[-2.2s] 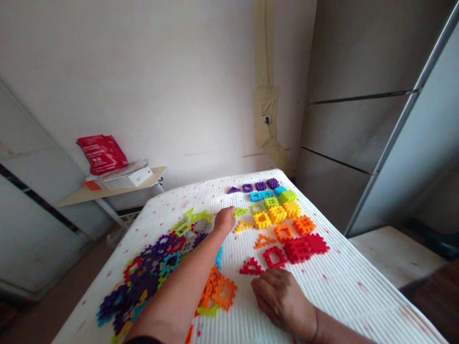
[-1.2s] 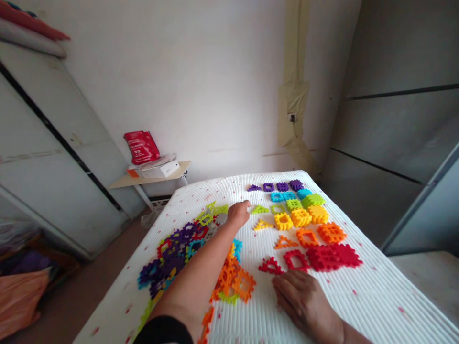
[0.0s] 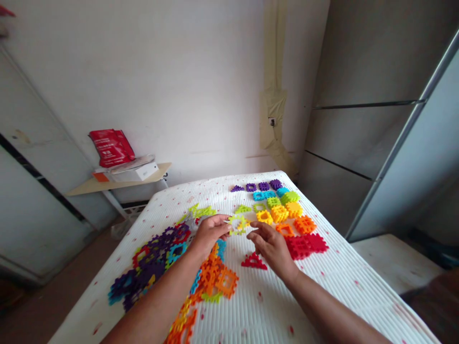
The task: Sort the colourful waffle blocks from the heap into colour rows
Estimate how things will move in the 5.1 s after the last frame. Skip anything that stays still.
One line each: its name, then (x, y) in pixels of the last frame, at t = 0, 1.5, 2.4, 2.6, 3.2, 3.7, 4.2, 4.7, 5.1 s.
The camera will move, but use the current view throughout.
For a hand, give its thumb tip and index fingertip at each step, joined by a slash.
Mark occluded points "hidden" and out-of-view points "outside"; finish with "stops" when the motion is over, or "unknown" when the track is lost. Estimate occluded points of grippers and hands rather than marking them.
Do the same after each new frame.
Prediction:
lime green square waffle frame: (238, 225) (258, 204) stops
lime green triangular waffle block: hidden hidden hidden hidden hidden hidden (198, 209) (224, 226) (235, 243)
left hand: (231, 226)/(232, 220) (257, 205)/(254, 199) (257, 208)/(256, 202) (256, 209)/(255, 203) (205, 210)/(203, 207) (206, 214)/(204, 210) (203, 209)/(201, 207) (215, 223)/(219, 224) (225, 240)/(230, 240)
right hand: (251, 235)/(250, 228) (263, 291)/(256, 294) (262, 290)/(253, 292) (262, 291)/(254, 294) (259, 293)/(253, 298) (258, 291)/(253, 296) (257, 291)/(252, 297) (240, 250)/(239, 254) (237, 253)/(238, 255)

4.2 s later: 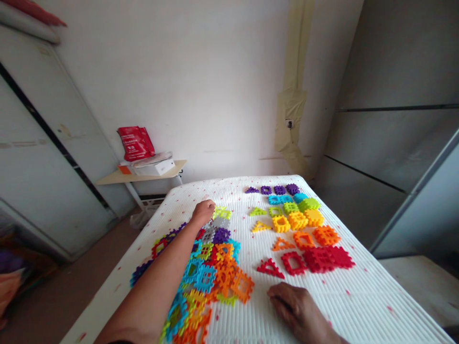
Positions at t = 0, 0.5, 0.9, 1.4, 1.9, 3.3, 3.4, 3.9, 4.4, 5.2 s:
lime green triangular waffle block: (214, 207) (241, 228) (253, 247) (254, 248) (255, 237) (258, 212) stops
left hand: (218, 208)/(216, 206) (233, 223)/(236, 225) (244, 243)/(248, 243) (244, 258)/(244, 255) (242, 241)/(243, 244) unknown
right hand: (275, 300)/(269, 305) (259, 255)/(257, 259) (256, 257)/(256, 259) (265, 254)/(264, 252) (269, 251)/(268, 239) (265, 260)/(262, 265) (265, 260)/(262, 264) (265, 260)/(262, 264) (263, 261)/(260, 265) (262, 263)/(258, 267)

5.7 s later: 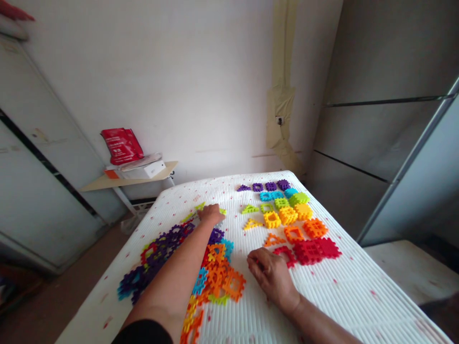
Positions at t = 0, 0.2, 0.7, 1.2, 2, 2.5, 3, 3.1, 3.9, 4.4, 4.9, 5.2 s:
lime green square waffle frame: (219, 211) (221, 211) (214, 209) (201, 206) (248, 247) (255, 242) (259, 237) (258, 236) (274, 197) (271, 202) (269, 205) (266, 207)
left hand: (221, 213)/(217, 209) (221, 213)/(216, 209) (210, 206)/(208, 204) (197, 206)/(195, 207) (239, 241)/(237, 241) (243, 251)/(247, 236) (246, 247)/(249, 232) (245, 245)/(249, 230) (276, 203)/(274, 196) (279, 201)/(275, 198) (274, 201)/(271, 196) (230, 198)/(228, 194)
right hand: (253, 261)/(250, 266) (253, 261)/(249, 267) (252, 262)/(249, 267) (251, 263)/(248, 267) (258, 246)/(258, 255) (263, 239)/(266, 253) (266, 236)/(267, 250) (268, 235)/(266, 248) (264, 287)/(263, 291) stops

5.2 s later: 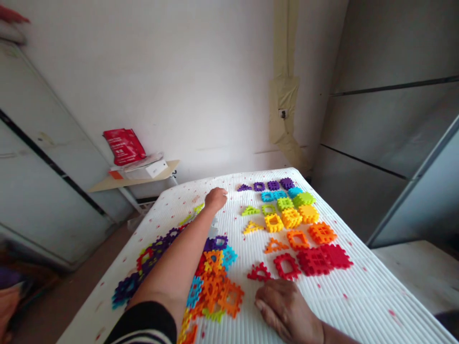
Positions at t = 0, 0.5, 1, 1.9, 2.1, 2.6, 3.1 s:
lime green triangular waffle block: hidden (208, 211) (216, 210) (200, 212) (195, 220) (192, 262) (234, 212)
left hand: (229, 199)/(227, 194) (207, 213)/(205, 208) (211, 212)/(208, 208) (198, 212)/(198, 211) (190, 222)/(191, 225) (192, 263)/(198, 252) (171, 245)/(176, 238)
right hand: (260, 305)/(261, 311) (258, 306)/(257, 311) (253, 310)/(256, 314) (249, 306)/(256, 313) (241, 295)/(241, 294) (193, 274)/(189, 259) (234, 224)/(229, 210)

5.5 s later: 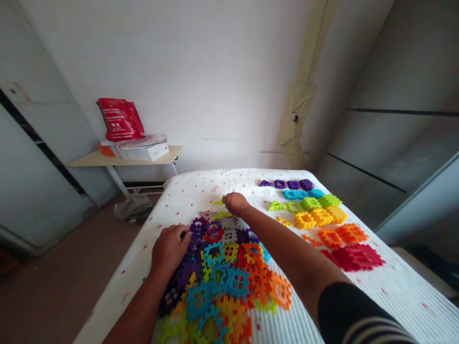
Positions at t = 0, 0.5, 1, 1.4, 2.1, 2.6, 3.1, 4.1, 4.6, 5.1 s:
lime green triangular waffle block: (220, 203) (211, 223) (212, 226) (202, 227) (217, 233) (220, 235) (275, 200) (275, 204) stops
left hand: (188, 233)/(189, 232) (204, 232)/(206, 229) (207, 235)/(207, 238) (208, 231)/(207, 235) (209, 235)/(206, 235) (216, 236)/(213, 240) (213, 231)/(211, 231) (212, 231)/(211, 233) (207, 238)/(212, 236) (208, 239)/(213, 236)
right hand: (227, 204)/(225, 204) (221, 222)/(215, 225) (225, 221)/(219, 223) (214, 235)/(213, 217) (228, 237)/(213, 227) (222, 237)/(218, 228) (274, 203)/(268, 195) (279, 207)/(272, 201) (248, 205)/(242, 203) (229, 213)/(226, 211)

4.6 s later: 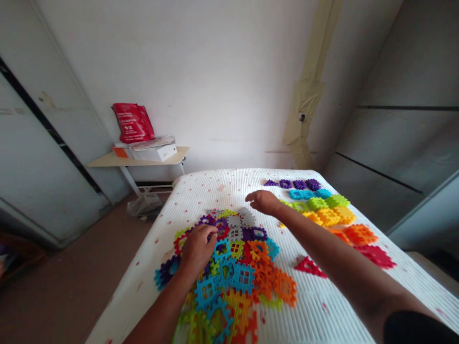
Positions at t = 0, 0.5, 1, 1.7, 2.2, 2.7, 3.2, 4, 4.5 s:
lime green triangular waffle block: (227, 213) (225, 211) (226, 220) (211, 220) (219, 230) (237, 226) (282, 201) (281, 201) (278, 205)
left hand: (214, 234)/(219, 233) (215, 235)/(219, 233) (219, 230)/(222, 225) (211, 223)/(212, 224) (219, 227)/(220, 227) (221, 229)/(224, 229) (221, 234)/(223, 235) stops
right hand: (254, 204)/(247, 201) (235, 212)/(232, 209) (238, 221)/(235, 219) (225, 236)/(220, 235) (228, 234)/(222, 225) (241, 228)/(237, 217) (286, 203)/(279, 196) (283, 205)/(277, 199) (279, 205)/(272, 197)

